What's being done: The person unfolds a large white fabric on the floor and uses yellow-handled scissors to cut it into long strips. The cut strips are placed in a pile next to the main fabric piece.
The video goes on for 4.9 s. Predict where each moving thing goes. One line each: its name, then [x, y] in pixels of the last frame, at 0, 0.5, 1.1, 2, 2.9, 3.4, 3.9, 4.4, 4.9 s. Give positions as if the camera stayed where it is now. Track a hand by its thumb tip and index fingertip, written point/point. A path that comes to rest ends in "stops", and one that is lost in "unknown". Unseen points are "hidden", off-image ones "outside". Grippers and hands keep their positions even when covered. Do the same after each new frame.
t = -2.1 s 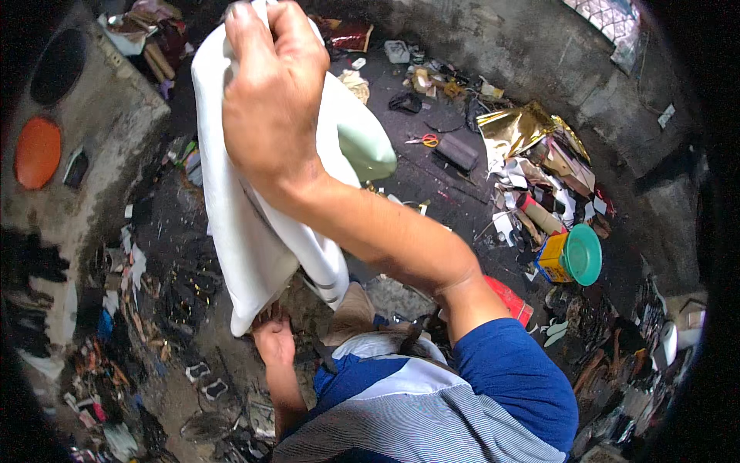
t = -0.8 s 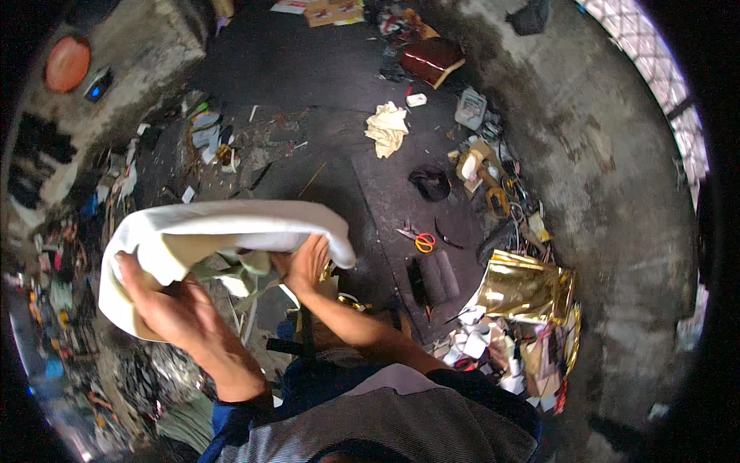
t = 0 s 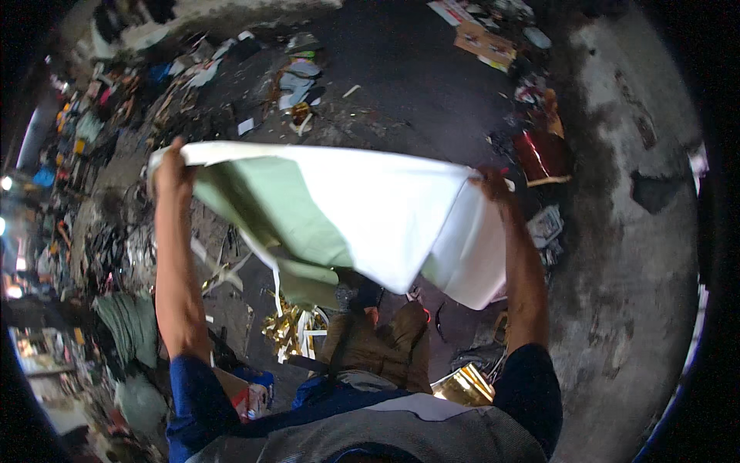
large white fabric sheet: [353, 214] [341, 105] [370, 198] [376, 210] [366, 214] [369, 224] stops
yellow and orange handled scissors: [411, 314] [411, 314] [411, 314] [411, 314] [411, 314] [411, 314] [411, 314] [459, 331] [443, 339]
left hand: [174, 147]/[178, 146] [211, 132]/[216, 134] [351, 262]/[352, 266] [360, 289]/[355, 290] [270, 227]/[264, 227] [336, 275]/[330, 265] [332, 334]/[330, 333] [384, 359]/[382, 362] [361, 374]/[366, 378]
right hand: [458, 184]/[463, 177] [521, 79]/[518, 73] [466, 193]/[466, 188] [457, 230]/[457, 226] [442, 306]/[446, 303] [441, 317]/[444, 312] [438, 325]/[440, 320] [455, 329]/[459, 327] [439, 344]/[442, 339]

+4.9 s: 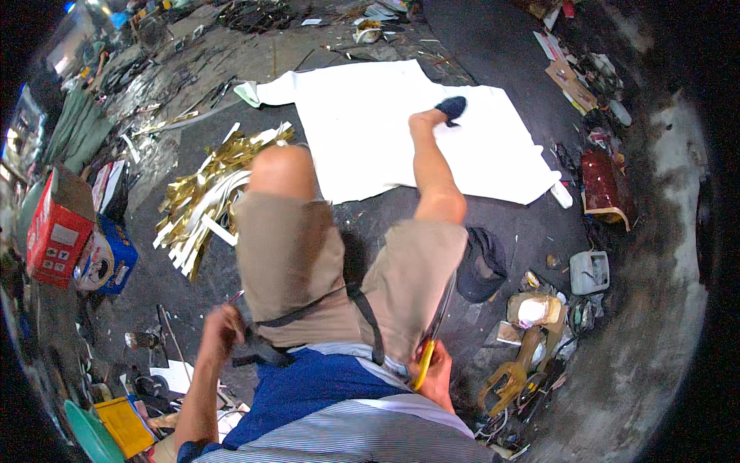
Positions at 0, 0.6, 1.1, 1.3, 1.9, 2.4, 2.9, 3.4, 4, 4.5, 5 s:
large white fabric sheet: [399, 130] [399, 130] [358, 102] [366, 112] [369, 114] [373, 122] [377, 128] [384, 133] [387, 133] [381, 133] [378, 131]
yellow and orange handled scissors: [430, 341] [385, 222] [361, 201] [359, 204] [368, 201] [379, 201] [357, 196] [359, 202] [361, 204] [351, 219] [345, 214]
thin curled fabric scrap: hidden [313, 181] [316, 196] [313, 205] [333, 248] [331, 248] [329, 240] [340, 242] [334, 248] stops
left hand: [229, 308]/[232, 323] [331, 216]/[321, 206] [336, 230]/[339, 234] [351, 250]/[351, 255] [328, 220]/[318, 217] [336, 223]/[342, 228] [335, 222]/[340, 223] [341, 244]/[340, 250] [337, 210]/[331, 210] [331, 213]/[329, 204] [333, 211]/[333, 204]
right hand: [408, 359]/[421, 351] [381, 252]/[387, 248] [368, 216]/[370, 234] [369, 218]/[369, 240] [373, 214]/[378, 233] [388, 210]/[400, 232] [363, 207]/[374, 214] [369, 219]/[381, 216] [374, 215]/[370, 246] [357, 229]/[355, 261] [343, 228]/[346, 247]

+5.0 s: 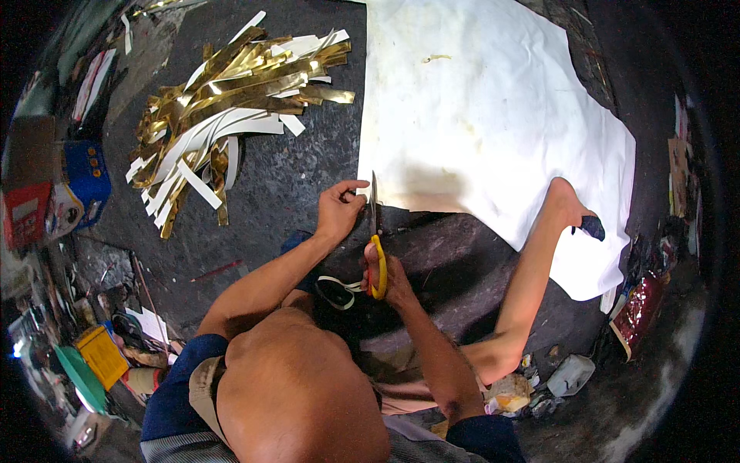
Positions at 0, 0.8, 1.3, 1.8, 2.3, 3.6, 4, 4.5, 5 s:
yellow and orange handled scissors: [376, 241] [373, 232] [372, 233] [372, 215] [373, 202] [376, 178] [376, 172] [376, 149] [377, 149]
long white and green fabric strip: hidden hidden hidden hidden hidden hidden [358, 166] [359, 154] [360, 144]
left hand: [363, 201]/[367, 188] [363, 200]/[366, 185] [366, 184]/[367, 171] [367, 185]/[368, 172] [366, 184]/[368, 170] [372, 155]/[372, 142] [378, 134]/[376, 119] [371, 126]/[373, 112] [373, 109]/[373, 95]
right hand: [367, 246]/[361, 263] [362, 237]/[361, 255] [360, 243]/[357, 257] [359, 220]/[356, 234] [360, 205]/[358, 225] [366, 178]/[362, 192] [365, 175]/[361, 194] [366, 149]/[364, 164] [365, 146]/[364, 176]

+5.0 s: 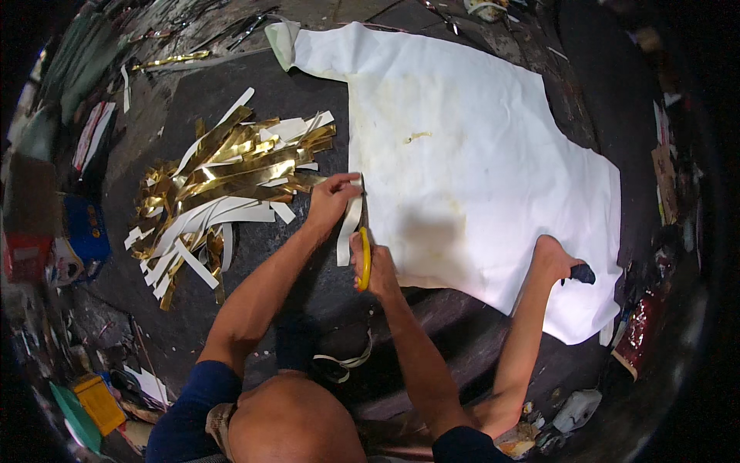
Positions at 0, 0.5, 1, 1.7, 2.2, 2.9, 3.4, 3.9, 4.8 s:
yellow and orange handled scissors: [364, 235] [366, 217] [362, 215] [365, 189] [363, 183] [366, 165] [365, 161] [364, 154] [365, 138]
long white and green fabric strip: [348, 229] [346, 230] [344, 213] [344, 214] [342, 216] [350, 189] [349, 186] [346, 184] [346, 174]
left hand: [359, 193]/[359, 179] [358, 192]/[359, 178] [357, 169]/[357, 159] [357, 172]/[358, 158] [356, 171]/[357, 157] [356, 145]/[357, 137] [356, 143]/[359, 135] [354, 143]/[357, 133] [356, 119]/[356, 109]
right hand: [353, 235]/[353, 260] [356, 215]/[353, 238] [352, 214]/[353, 248] [358, 185]/[353, 207] [353, 182]/[357, 214] [358, 158]/[355, 193] [356, 156]/[355, 177] [356, 149]/[354, 189] [357, 130]/[352, 170]

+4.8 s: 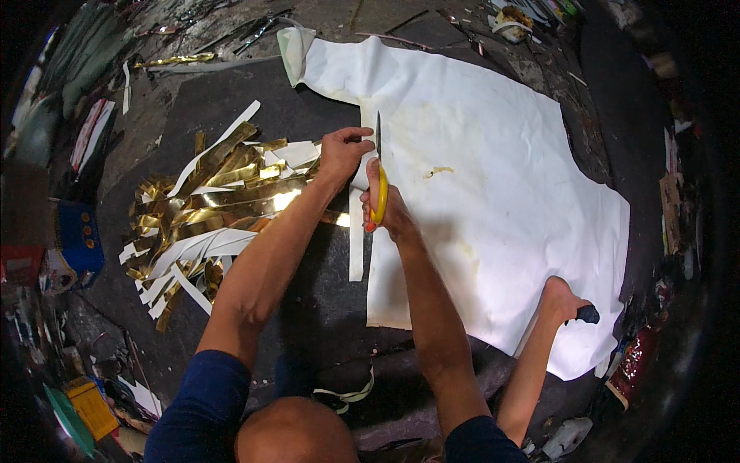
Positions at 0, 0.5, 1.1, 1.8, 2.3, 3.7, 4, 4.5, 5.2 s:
yellow and orange handled scissors: [380, 170] [381, 156] [408, 174] [415, 118] [413, 116] [402, 133] [395, 141] [395, 145] [372, 141]
long white and green fabric strip: [356, 206] [358, 203] [357, 197] [356, 189] [355, 189] [332, 193] [330, 192] [329, 188] [305, 204]
left hand: [371, 146]/[371, 134] [371, 142]/[371, 132] [362, 144]/[365, 130] [353, 145]/[361, 112] [349, 146]/[358, 111] [305, 136]/[317, 126] [301, 135]/[313, 127] [294, 136]/[307, 127] [299, 146]/[312, 138]
right hand: [373, 161]/[363, 203] [375, 144]/[365, 171] [423, 150]/[405, 205] [419, 100]/[423, 145] [416, 100]/[429, 140] [396, 137]/[429, 159] [390, 135]/[416, 169] [394, 132]/[411, 177] [398, 120]/[378, 173]

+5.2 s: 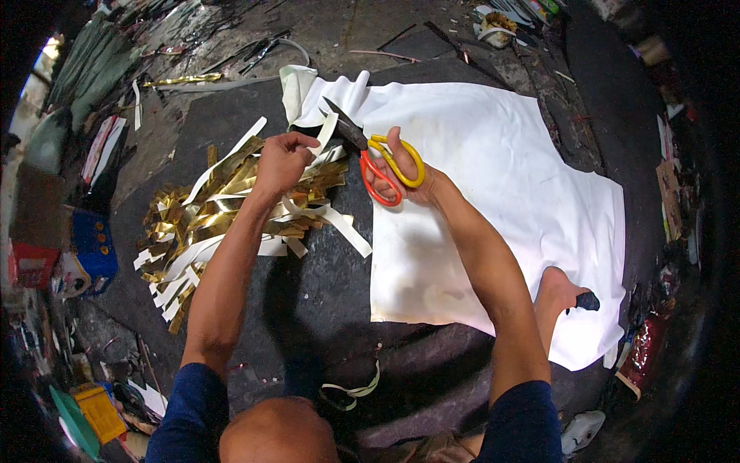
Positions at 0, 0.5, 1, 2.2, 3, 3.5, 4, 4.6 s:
large white fabric sheet: [486, 211] [487, 226] [495, 232] [480, 225] [480, 255] [484, 265] [477, 265] [474, 264]
yellow and orange handled scissors: [369, 149] [436, 186] [449, 355] [438, 389] [420, 394] [400, 412] [395, 396] [388, 380]
long white and green fabric strip: [312, 208] [250, 332] [260, 319] stops
left hand: [306, 156]/[316, 150] [201, 323]/[206, 299] [385, 288]/[365, 279] [359, 126]/[338, 109] [371, 306]/[364, 300] [382, 335]/[373, 320] [380, 344]/[378, 328] [377, 347]/[376, 337]
right hand: [390, 130]/[375, 178] [445, 183]/[427, 218] [445, 359]/[430, 367] [419, 401]/[421, 413] [403, 405]/[406, 414] [402, 422]/[390, 420] [390, 405]/[381, 407] [379, 394]/[374, 393]

